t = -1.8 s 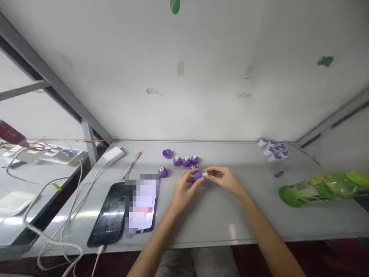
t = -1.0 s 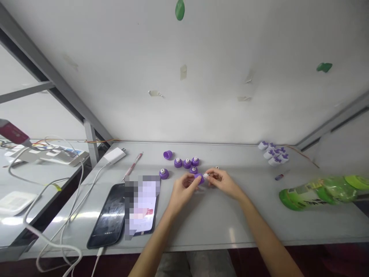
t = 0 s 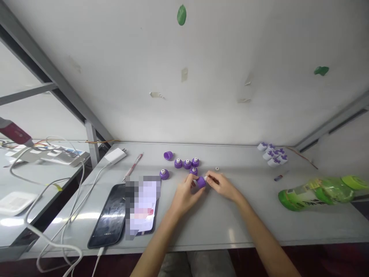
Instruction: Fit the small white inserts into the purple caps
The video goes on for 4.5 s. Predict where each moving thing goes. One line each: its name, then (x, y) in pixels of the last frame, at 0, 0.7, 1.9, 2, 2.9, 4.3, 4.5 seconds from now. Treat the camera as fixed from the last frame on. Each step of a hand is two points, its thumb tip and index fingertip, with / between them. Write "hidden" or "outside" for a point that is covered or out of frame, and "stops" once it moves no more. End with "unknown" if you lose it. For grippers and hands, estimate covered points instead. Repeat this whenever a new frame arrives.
purple cap: (201, 182) (200, 183) (230, 167) (229, 167) (233, 166) stops
purple cap: (194, 171) (194, 171) (194, 171) (194, 171) (205, 170) stops
left hand: (204, 188)/(200, 182) (201, 186)/(200, 178) (193, 176)/(190, 171) (195, 175)/(190, 169) (211, 174)/(207, 163) (205, 166)/(206, 172) (205, 165)/(206, 173)
right hand: (206, 178)/(208, 184) (205, 178)/(203, 181) (228, 161)/(232, 169) (222, 163)/(223, 168) (213, 168)/(211, 167) (217, 166)/(213, 169) (213, 169)/(213, 177)

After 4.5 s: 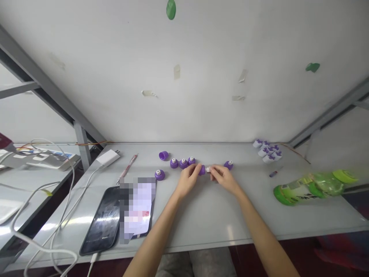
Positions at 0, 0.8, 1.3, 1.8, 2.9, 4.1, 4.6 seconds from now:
purple cap: (202, 170) (205, 173) (206, 170) (207, 169) (221, 167) (224, 162) (224, 162)
purple cap: (163, 155) (163, 155) (163, 155) (163, 155) (163, 155) (209, 168) (206, 169)
small white insert: (208, 169) (209, 170) hidden hidden (217, 166) hidden hidden
left hand: (201, 165)/(202, 173) (202, 165)/(204, 181) (208, 172)/(205, 166) (208, 172)/(206, 166) (205, 175)/(207, 176) (212, 173)/(209, 165) (205, 164)/(206, 171)
right hand: (209, 168)/(209, 176) (210, 168)/(206, 172) (211, 168)/(209, 173) (211, 168)/(212, 175) (215, 165)/(216, 166) (216, 162)/(215, 172) (211, 170)/(211, 166)

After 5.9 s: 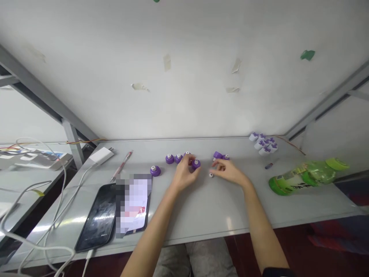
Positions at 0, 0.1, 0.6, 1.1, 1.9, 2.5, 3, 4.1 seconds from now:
purple cap: (225, 158) (223, 158) (212, 161) (207, 167) (203, 167) (202, 175) stops
purple cap: (217, 155) (217, 155) (217, 155) (217, 155) (217, 155) (207, 161) (201, 159) (204, 166)
small white insert: (214, 160) (214, 160) (214, 160) (214, 160) hidden hidden (202, 154) hidden
left hand: (199, 168)/(196, 160) (197, 171)/(198, 163) (207, 169)/(205, 159) (209, 170)/(208, 167) (205, 169)/(204, 165) (205, 178)/(203, 168) (199, 161)/(199, 157) (206, 167)/(206, 163)
right hand: (211, 170)/(214, 168) (219, 158)/(222, 160) (216, 158)/(218, 159) (210, 157)/(215, 171) (216, 159)/(218, 159) (210, 160)/(209, 155) (206, 163)/(202, 154) (210, 159)/(212, 171)

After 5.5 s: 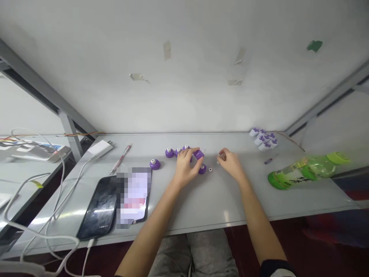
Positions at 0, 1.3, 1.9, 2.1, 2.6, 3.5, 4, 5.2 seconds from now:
purple cap: (198, 155) (206, 158) hidden hidden hidden (207, 157) stops
purple cap: (178, 152) (178, 152) (200, 159) (206, 161) (198, 156) (189, 162) (191, 165) hidden
small white insert: hidden hidden hidden hidden (207, 155) (218, 158) (215, 163) (215, 163)
left hand: (201, 158)/(200, 151) (181, 155)/(177, 146) (202, 161)/(203, 155) (210, 166)/(209, 156) (199, 157)/(200, 153) (190, 166)/(189, 159) (187, 161)/(188, 155) (184, 162)/(184, 154)
right hand: (219, 157)/(219, 157) (208, 154)/(207, 155) (207, 155)/(211, 161) (211, 151)/(213, 165) (209, 160)/(210, 147) (219, 158)/(219, 158) stops

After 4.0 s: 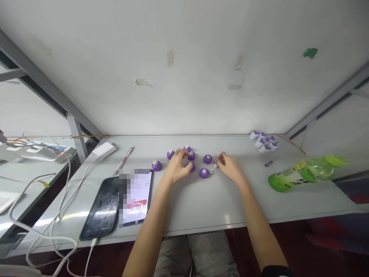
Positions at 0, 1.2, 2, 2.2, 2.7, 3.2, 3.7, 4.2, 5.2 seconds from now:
purple cap: (187, 148) (187, 148) (187, 148) (188, 148) (188, 148) (182, 147) (200, 158) (197, 155) (180, 150)
small white insert: hidden hidden hidden hidden hidden (182, 142) (193, 148) (206, 156) (218, 163)
left hand: (189, 163)/(189, 157) (185, 164)/(186, 156) (190, 154)/(187, 147) (191, 150)/(190, 149) (192, 152)/(192, 149) (189, 148)/(186, 142) (207, 165)/(200, 151) (198, 155)/(198, 155) (185, 153)/(181, 148)
right hand: (218, 160)/(219, 161) (218, 159)/(218, 160) (218, 159)/(217, 160) (218, 160)/(217, 160) (218, 159)/(217, 160) (223, 151)/(221, 156) (203, 149)/(205, 160) (202, 158)/(201, 152) (219, 155)/(221, 157)

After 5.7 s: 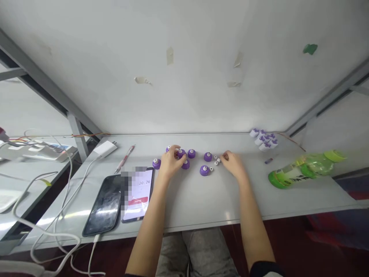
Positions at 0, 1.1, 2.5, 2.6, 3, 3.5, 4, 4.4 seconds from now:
purple cap: (169, 149) (172, 152) (202, 158) (203, 158) (198, 157) (196, 155) (178, 150) (195, 156)
small white insert: hidden hidden hidden hidden (205, 156) (207, 156) (219, 159) (218, 159)
left hand: (185, 156)/(182, 150) (174, 152)/(172, 150) (205, 159)/(204, 158) (201, 156)/(201, 160) (199, 155)/(199, 157) (196, 153)/(198, 150) (182, 151)/(177, 146) (198, 158)/(196, 152)
right hand: (222, 157)/(222, 159) (217, 155)/(219, 158) (207, 152)/(211, 165) (206, 153)/(208, 164) (207, 151)/(205, 156) (207, 152)/(207, 156) (220, 154)/(218, 156) (220, 157)/(220, 159)

